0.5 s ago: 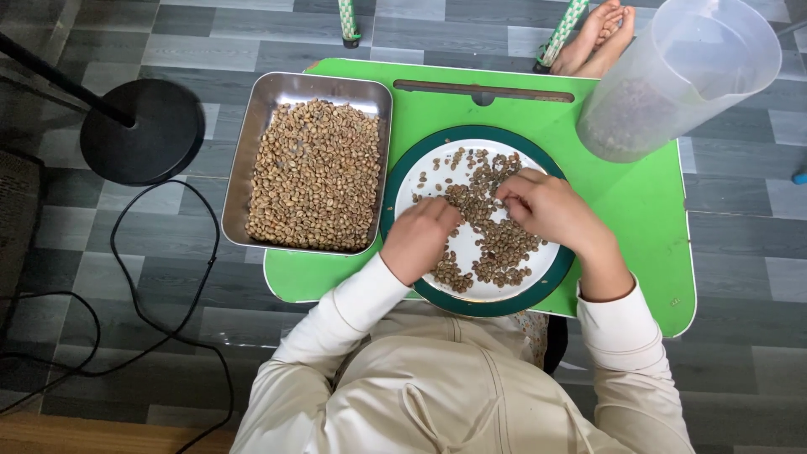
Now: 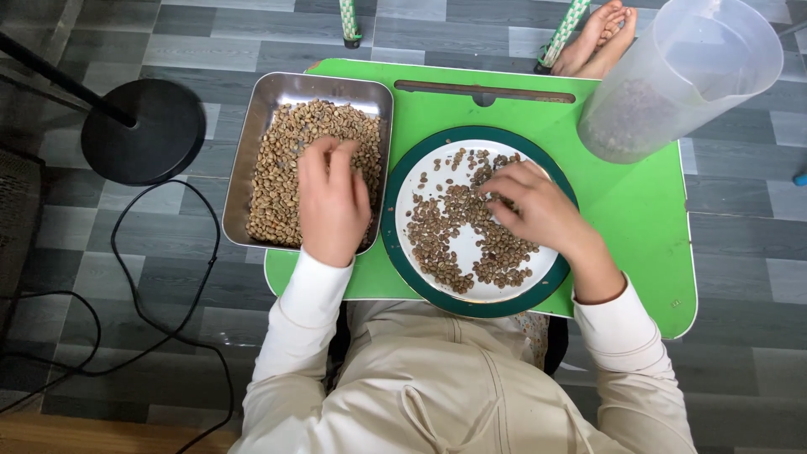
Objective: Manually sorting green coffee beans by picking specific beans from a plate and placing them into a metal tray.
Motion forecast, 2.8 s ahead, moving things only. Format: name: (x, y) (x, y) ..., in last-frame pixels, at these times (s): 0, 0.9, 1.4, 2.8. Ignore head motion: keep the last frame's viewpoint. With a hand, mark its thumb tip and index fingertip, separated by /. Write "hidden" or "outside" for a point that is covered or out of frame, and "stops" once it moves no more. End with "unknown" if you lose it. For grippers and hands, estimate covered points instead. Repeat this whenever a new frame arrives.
left hand: (352, 169)/(359, 146) (437, 227)/(439, 215) (437, 215)/(440, 214) (415, 196)/(420, 187)
right hand: (492, 204)/(480, 191) (504, 197)/(485, 194) (510, 190)/(492, 185) (477, 223)/(468, 224)

